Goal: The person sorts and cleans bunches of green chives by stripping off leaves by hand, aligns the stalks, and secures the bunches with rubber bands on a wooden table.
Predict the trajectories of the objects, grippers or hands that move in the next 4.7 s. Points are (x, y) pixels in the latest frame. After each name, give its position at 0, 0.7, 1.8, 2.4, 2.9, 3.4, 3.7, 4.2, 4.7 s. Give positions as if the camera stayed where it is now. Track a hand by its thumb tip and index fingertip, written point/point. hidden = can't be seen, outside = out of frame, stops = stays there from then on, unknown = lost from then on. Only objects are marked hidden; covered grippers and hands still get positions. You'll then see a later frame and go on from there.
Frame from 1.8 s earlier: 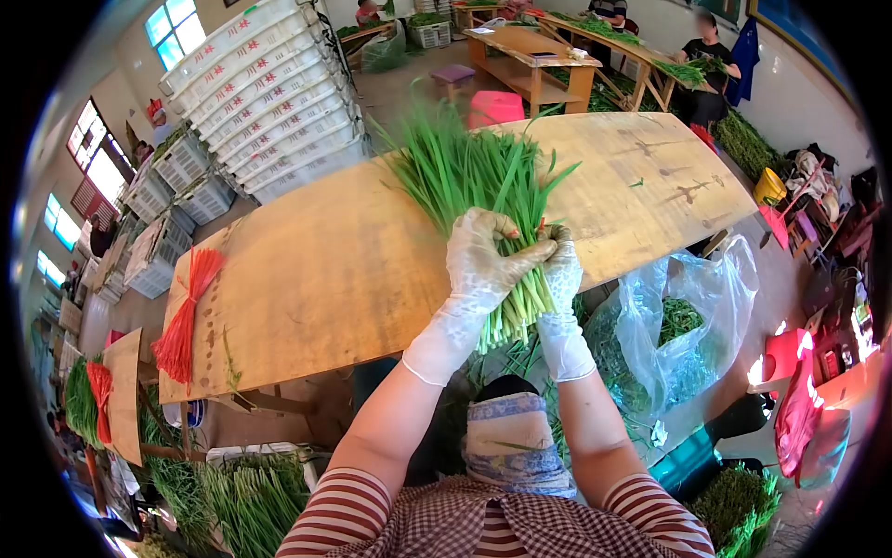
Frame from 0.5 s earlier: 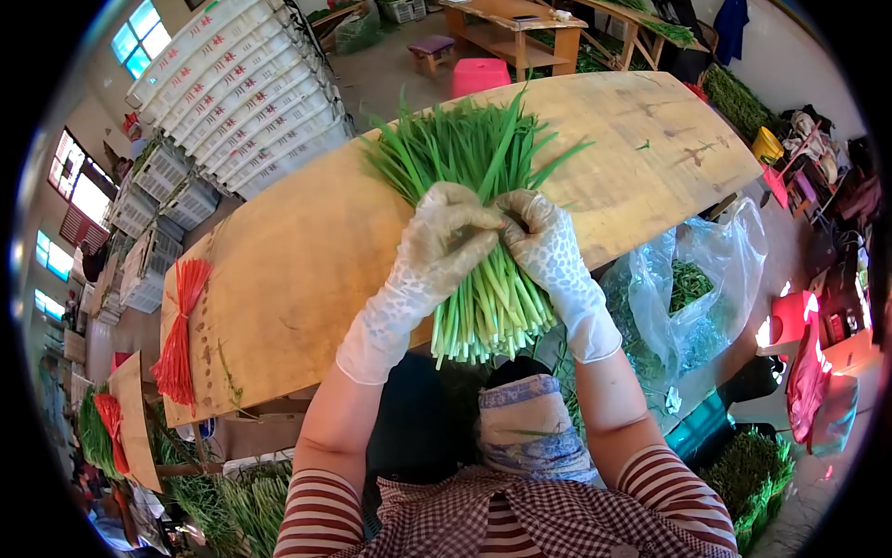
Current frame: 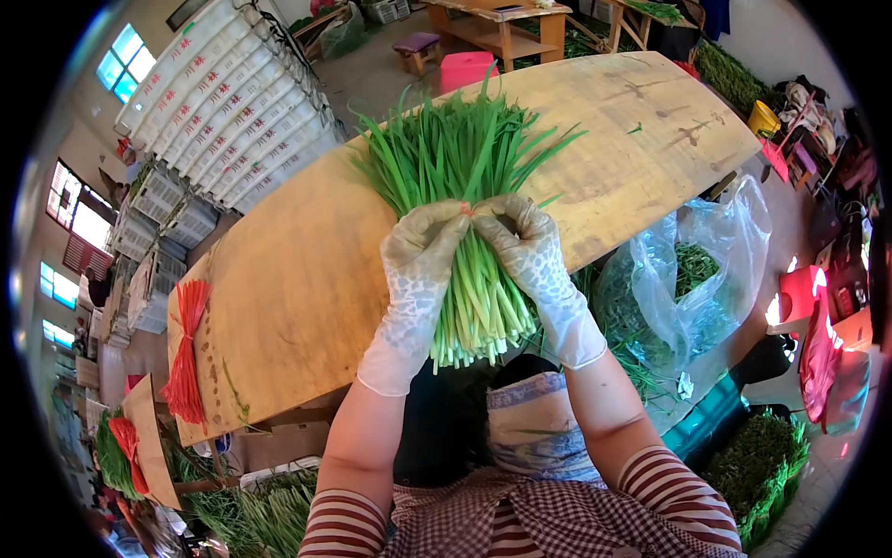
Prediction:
bunch of green chives: (467, 230) (471, 220) (458, 242) (431, 386) (205, 302) (136, 333) (169, 321) (275, 293) (284, 279)
red tie band: (466, 209) hidden (472, 231) (476, 436) (340, 423) (169, 367) (229, 391) (254, 316) (266, 296)
left hand: (464, 221)/(459, 208) (471, 232)/(454, 215) (393, 221)/(364, 217) (441, 446)/(449, 412) (245, 361)/(221, 311) (95, 330)/(99, 275) (159, 338)/(159, 292) (206, 307)/(217, 288) (277, 352)/(254, 294)
right hand: (480, 220)/(480, 215) (482, 224)/(485, 213) (547, 259)/(554, 252) (465, 482)/(482, 393) (263, 396)/(247, 302) (108, 339)/(105, 281) (183, 354)/(173, 298) (310, 309)/(313, 279) (274, 283)/(272, 284)

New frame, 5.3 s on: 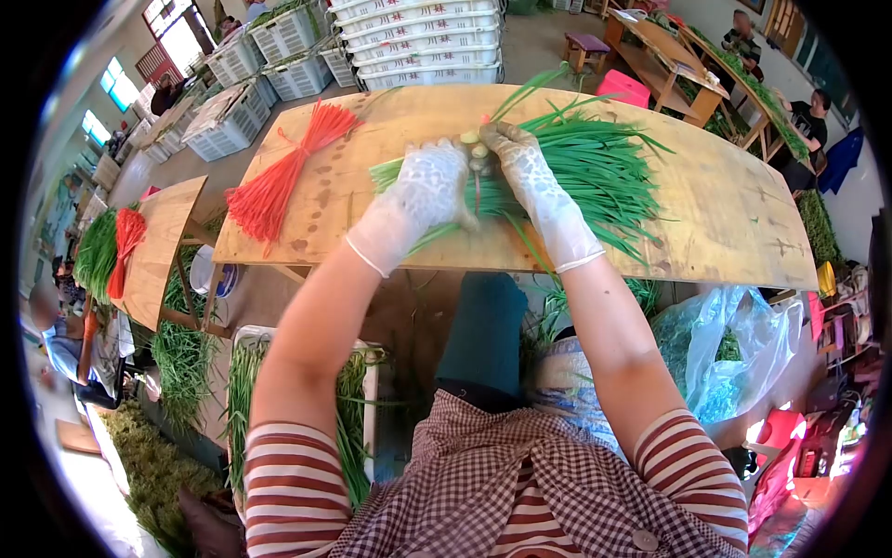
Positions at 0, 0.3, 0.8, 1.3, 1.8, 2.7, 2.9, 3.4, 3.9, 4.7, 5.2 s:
bunch of green chives: (544, 170) (534, 177) (544, 190) (537, 189) (553, 215) (667, 332) (716, 365) (684, 400) (693, 409) (638, 392) (578, 396)
red tie band: (478, 188) (478, 199) (483, 209) (480, 223) (493, 265) (609, 369) (652, 391) (662, 386) (670, 382) hidden hidden
left hand: (469, 225)/(452, 157) (463, 214)/(454, 185) (476, 215)/(463, 182) (477, 204)/(466, 178) (477, 242)/(492, 179) (591, 401)/(639, 334) (633, 440)/(674, 357) (636, 405)/(667, 367) (656, 397)/(694, 372) (588, 408)/(606, 376) (539, 392)/(541, 383)
right hand: (477, 130)/(468, 135) (481, 258)/(482, 250) (489, 271)/(490, 261) (616, 180)/(618, 173) (661, 151)/(667, 159) (619, 364)/(612, 333) (645, 412)/(652, 381) (752, 492)/(761, 478) (665, 528)/(660, 521) (713, 483)/(726, 472) (707, 445)/(710, 436)

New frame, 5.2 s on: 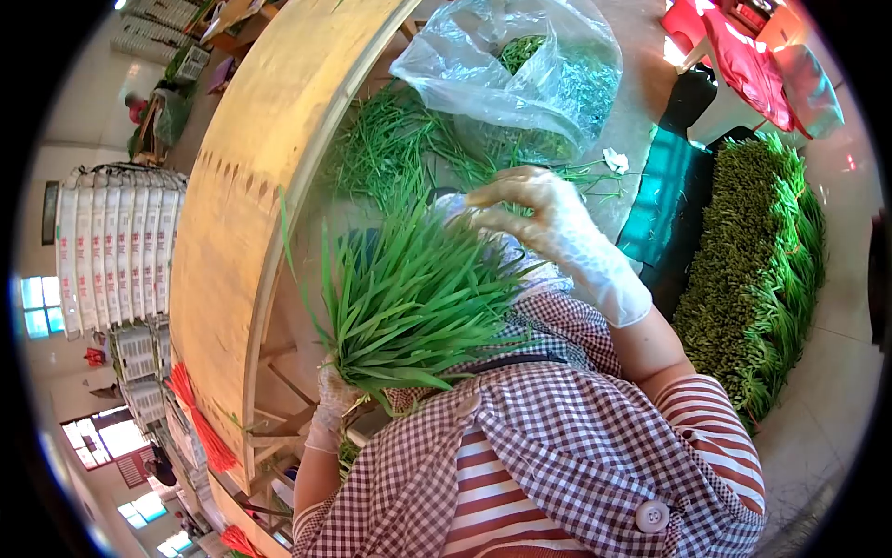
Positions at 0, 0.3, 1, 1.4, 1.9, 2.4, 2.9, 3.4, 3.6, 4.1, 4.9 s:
bunch of green chives: (404, 307) (389, 315) (378, 296) (376, 300) (376, 302) (381, 301) (398, 286) (376, 278) (371, 280) (404, 302) (403, 311)
left hand: (357, 359)/(363, 345) (346, 362)/(363, 347) (336, 360)/(356, 348) (368, 376)/(357, 349) (362, 370)/(356, 347) (379, 378)/(347, 351) (379, 369)/(341, 341) (374, 363)/(349, 333) (374, 362)/(351, 334) (394, 381)/(346, 351) (395, 384)/(348, 347)
right hand: (486, 217)/(484, 200) (425, 265)/(417, 243) (506, 198)/(505, 188) (456, 217)/(450, 211) (378, 243)/(377, 237) (417, 256)/(419, 250) (538, 172)/(536, 166) (454, 234)/(449, 218) (424, 233)/(418, 220) (529, 179)/(527, 161) (405, 259)/(406, 250)

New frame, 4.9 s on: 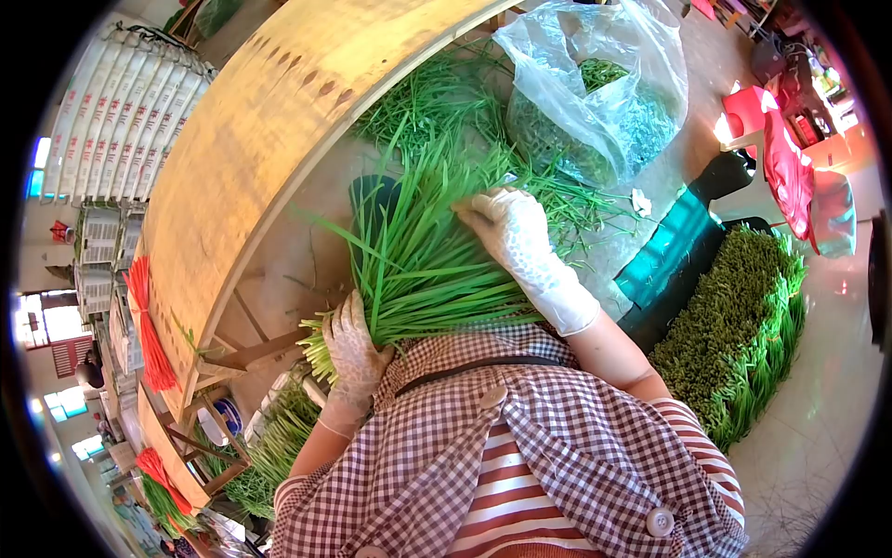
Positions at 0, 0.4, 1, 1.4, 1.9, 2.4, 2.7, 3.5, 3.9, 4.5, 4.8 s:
bunch of green chives: (425, 272) (418, 273) (463, 250) (427, 272) (448, 262) (449, 264) (444, 261) (698, 150) (738, 182) (784, 480) (667, 507)
red tie band: hidden hidden hidden hidden hidden hidden hidden (664, 167) (700, 261) (771, 475) hidden
left hand: (389, 346)/(356, 292) (388, 344)/(356, 290) (397, 346)/(365, 292) (382, 340)/(363, 297) (388, 348)/(368, 295) (389, 351)/(367, 295) (389, 335)/(365, 281) (602, 197)/(574, 112) (689, 319)/(694, 252) (637, 260)/(637, 239) (635, 260)/(635, 248)
right hand: (466, 219)/(469, 210) (459, 232)/(456, 220) (416, 244)/(424, 198) (484, 207)/(460, 207) (570, 143)/(573, 124) (582, 107)/(574, 105) (615, 127)/(624, 116) (664, 218)/(634, 159) (702, 291)/(703, 252) (758, 484)/(760, 469) (678, 519)/(665, 519)

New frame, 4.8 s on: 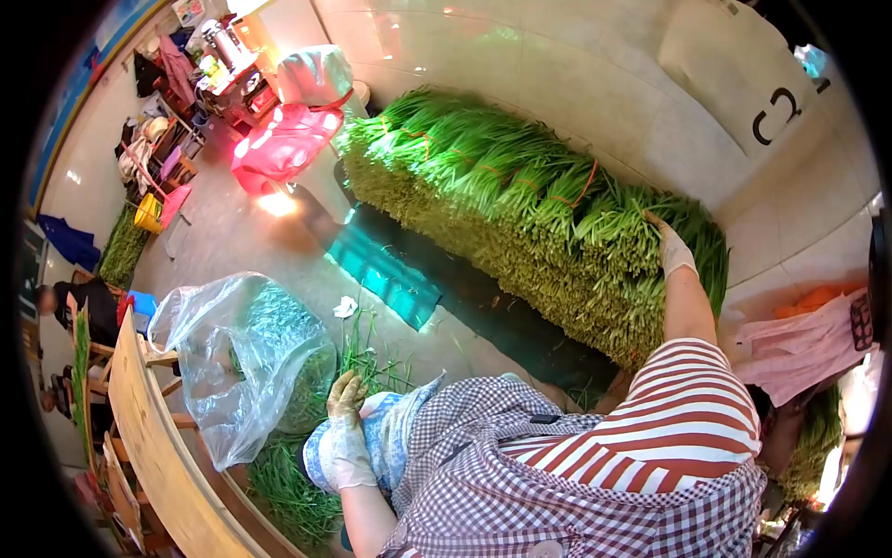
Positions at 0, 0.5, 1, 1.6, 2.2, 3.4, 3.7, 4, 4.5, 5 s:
bunch of green chives: (627, 223) (627, 204) hidden hidden hidden hidden hidden hidden hidden hidden
left hand: (355, 380)/(350, 372) (355, 387)/(351, 380) (363, 421)/(343, 408) (436, 538)/(419, 537) (443, 544)/(432, 542) outside outside outside outside outside
right hand: (636, 207)/(643, 212) (632, 214)/(651, 202) (514, 241)/(500, 212) (416, 387)/(390, 372) (411, 386)/(395, 374) outside unknown

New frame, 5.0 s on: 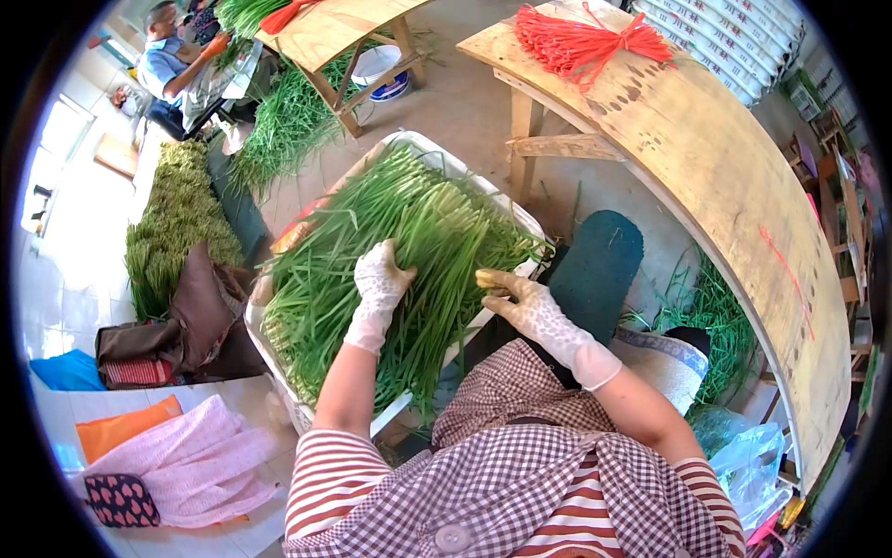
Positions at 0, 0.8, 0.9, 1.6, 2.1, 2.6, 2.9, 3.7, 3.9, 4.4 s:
bunch of green chives: hidden (446, 278) (447, 276) (440, 294) (445, 301) (439, 309) (412, 295) (839, 195) hidden (731, 310)
left hand: (412, 272)/(393, 243) (446, 254)/(435, 231) (448, 255)/(440, 235) (438, 214)/(421, 170) (432, 203)/(421, 180) (454, 239)/(463, 223) (431, 229)/(440, 212) (446, 234)/(452, 209) (564, 254)/(572, 219) (706, 232)/(735, 230)
right hand: (487, 301)/(486, 272) (475, 221)/(473, 219) (458, 226)/(467, 219) (455, 239)/(469, 224) (473, 240)/(491, 228) (454, 243)/(470, 225) (450, 241)/(461, 221) unknown

